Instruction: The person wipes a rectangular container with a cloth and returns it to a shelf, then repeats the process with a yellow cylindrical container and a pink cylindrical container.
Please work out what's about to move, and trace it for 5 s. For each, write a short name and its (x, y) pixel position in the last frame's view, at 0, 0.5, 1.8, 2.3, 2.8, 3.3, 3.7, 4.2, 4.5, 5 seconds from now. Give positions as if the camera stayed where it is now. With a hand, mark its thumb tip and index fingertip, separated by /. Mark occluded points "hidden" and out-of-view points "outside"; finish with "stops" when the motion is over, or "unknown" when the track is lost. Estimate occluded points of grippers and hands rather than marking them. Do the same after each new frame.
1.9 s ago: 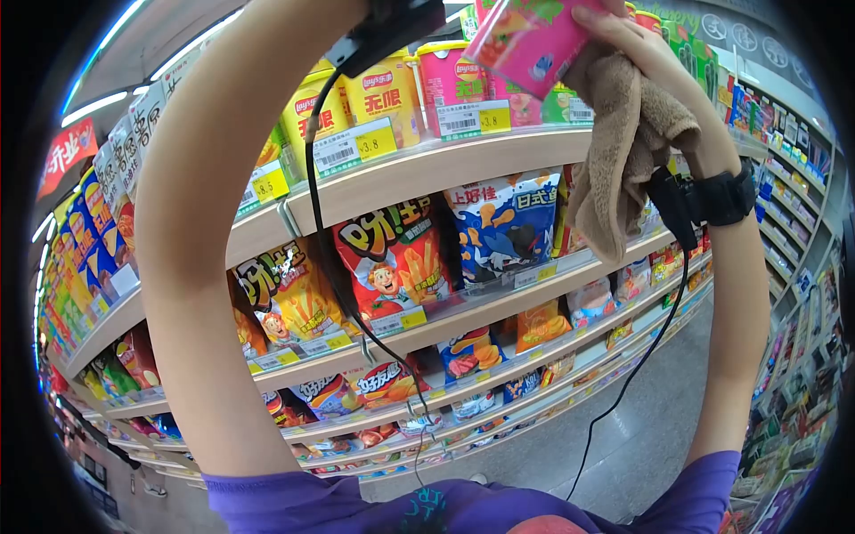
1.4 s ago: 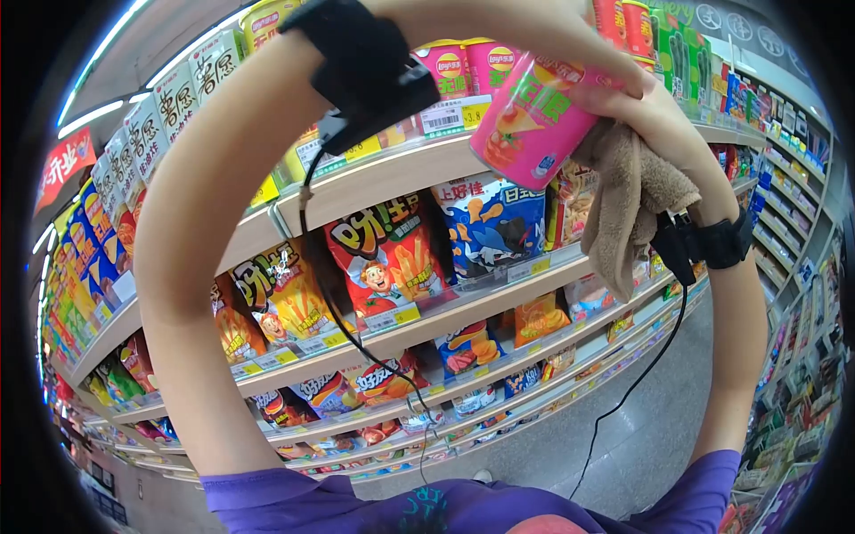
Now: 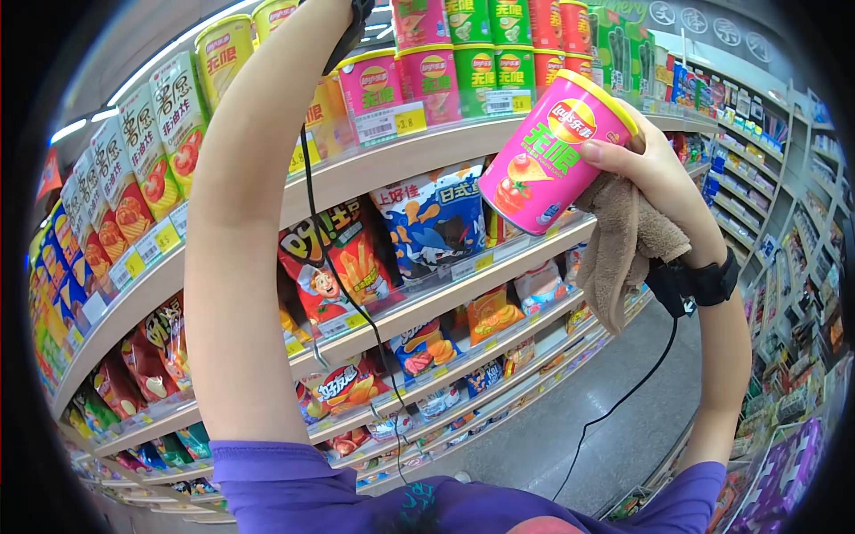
brown cleaning cloth: (623, 240) (684, 193) (640, 196) (609, 309) (625, 300) (630, 301) (640, 311) (642, 318) (614, 353) (567, 404)
pink Lay's canister with yellow lid: (556, 154) (647, 81) (518, 128) (576, 108) (589, 117) (599, 121) (602, 132) (601, 138) (560, 185) (460, 294)
pink Lay's canister with yellow lid: (419, 21) (471, 41) (509, 260) (535, 247) (550, 242) (559, 243) (566, 255) (567, 262) (536, 310) (486, 378)
left hand: (449, 6)/(414, 8) (516, 26)/(481, 13) (548, 248)/(530, 160) (577, 237)/(554, 150) (584, 244)/(560, 150) (453, 50)/(435, 27) (448, 63)/(423, 56) (452, 62)/(422, 59) unknown
right hand: (581, 146)/(575, 112) (698, 71)/(675, 78) (559, 107)/(557, 72) (560, 267)/(557, 193) (563, 257)/(558, 194) (570, 261)/(566, 199) (577, 275)/(570, 210) (577, 282)/(570, 216) unknown

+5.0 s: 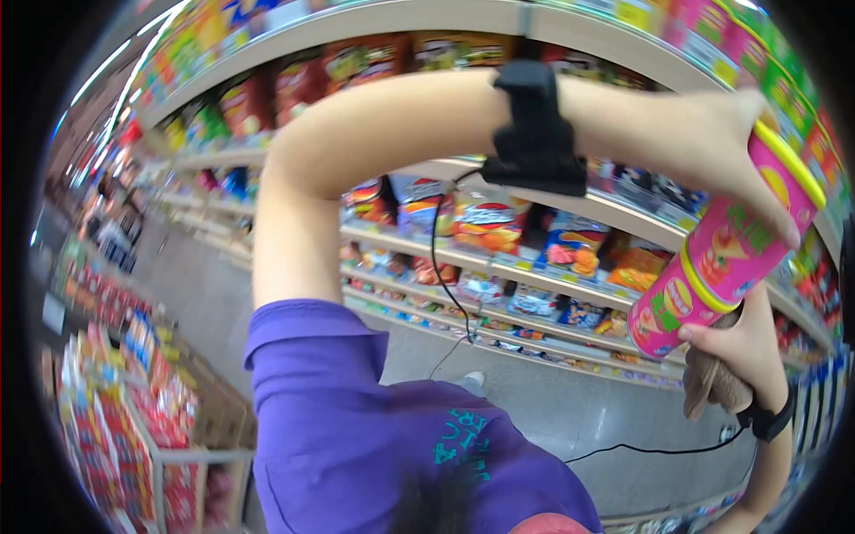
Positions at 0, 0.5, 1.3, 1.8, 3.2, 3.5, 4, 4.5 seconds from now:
brown cleaning cloth: (711, 380) (576, 400) (356, 352) (290, 306) (309, 232) (226, 222) (185, 265) (161, 273)
pink Lay's canister with yellow lid: (751, 218) (472, 253) (274, 380) (228, 341) (228, 187) (228, 244) (182, 285) (170, 295)
pink Lay's canister with yellow lid: (677, 304) (531, 338) (326, 313) (262, 301) (253, 119) stops
left hand: (775, 278)/(747, 147) (507, 310)/(515, 189) (274, 403)/(290, 360) (218, 361)/(236, 326) (244, 194)/(231, 176) (245, 249)/(220, 226) (195, 290)/(172, 275) (172, 291)/(167, 287)
right hand: (684, 330)/(710, 262) (527, 379)/(529, 302) (325, 358)/(311, 314) (271, 305)/(271, 274) (305, 224)/(303, 209) (225, 235)/(214, 219) (185, 275)/(177, 271) (161, 272)/(153, 267)

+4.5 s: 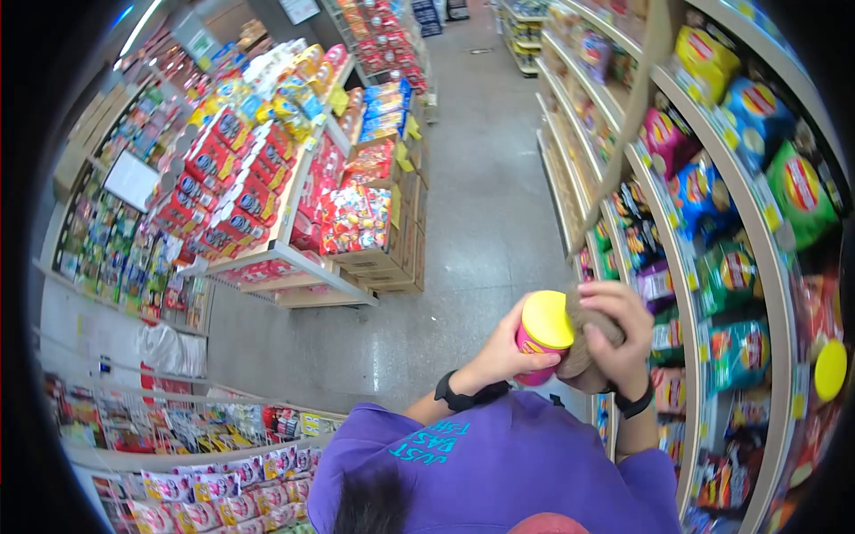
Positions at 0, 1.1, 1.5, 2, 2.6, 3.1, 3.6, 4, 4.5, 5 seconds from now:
brown cleaning cloth: (588, 347) (575, 142) (535, 88) (475, 57) (466, 78) (482, 43) (485, 30) (468, 26) (466, 23) (481, 26)
pink Lay's canister with yellow lid: (542, 336) (541, 141) (514, 90) (453, 63) (431, 42) (456, 13) (465, 8) (450, 5) (458, 5) (489, 5)
left hand: (558, 354)/(546, 296) (504, 124)/(532, 128) (511, 84)/(515, 87) (445, 60)/(451, 64) (439, 41)/(425, 36) (475, 18)/(453, 6) (480, 11)/(464, 3) (461, 5)/(450, 2) (462, 6)/(462, 3) (481, 8)/(500, 5)
right hand: (584, 326)/(586, 300) (574, 150)/(563, 130) (535, 93)/(527, 80) (475, 61)/(471, 51) (459, 69)/(445, 71) (479, 38)/(471, 38) (487, 26)/(481, 24) (468, 19)/(468, 19) (476, 17)/(479, 17) (497, 24)/(507, 23)

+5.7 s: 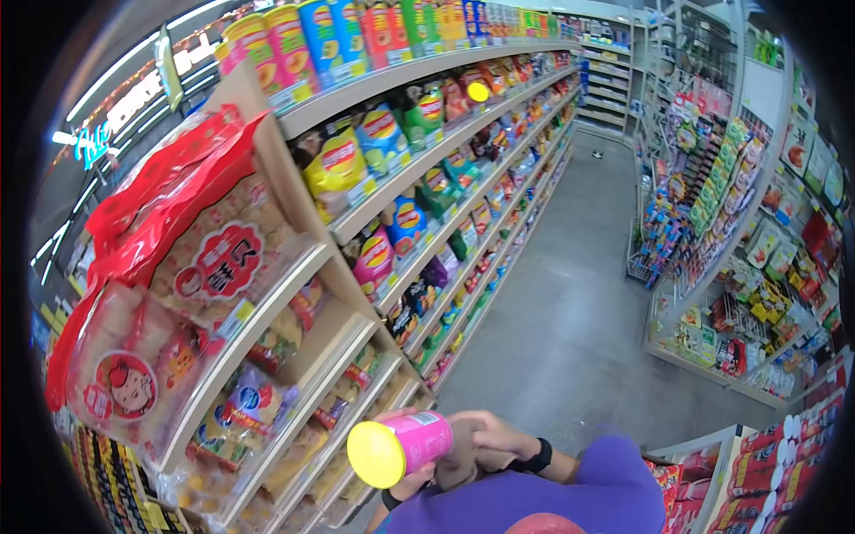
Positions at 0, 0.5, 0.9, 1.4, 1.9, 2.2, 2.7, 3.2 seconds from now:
brown cleaning cloth: (465, 454) (548, 404) (571, 255) (577, 175) (587, 137) (587, 125) (580, 95) (571, 70)
pink Lay's canister with yellow lid: (399, 446) (527, 349) (541, 249) (552, 172) (576, 113) (577, 91) (572, 66) (553, 31)
left hand: (438, 458)/(398, 413) (547, 378)/(544, 327) (555, 265)/(532, 241) (545, 167)/(545, 169) (580, 114)/(571, 110) (575, 89)/(563, 81) (575, 62)/(570, 57) (560, 22)/(555, 20)
right hand: (463, 450)/(437, 431) (542, 383)/(530, 367) (569, 255)/(569, 239) (581, 178)/(577, 163) (586, 132)/(588, 125) (590, 114)/(582, 114) (581, 86)/(577, 83) (571, 65)/(565, 61)

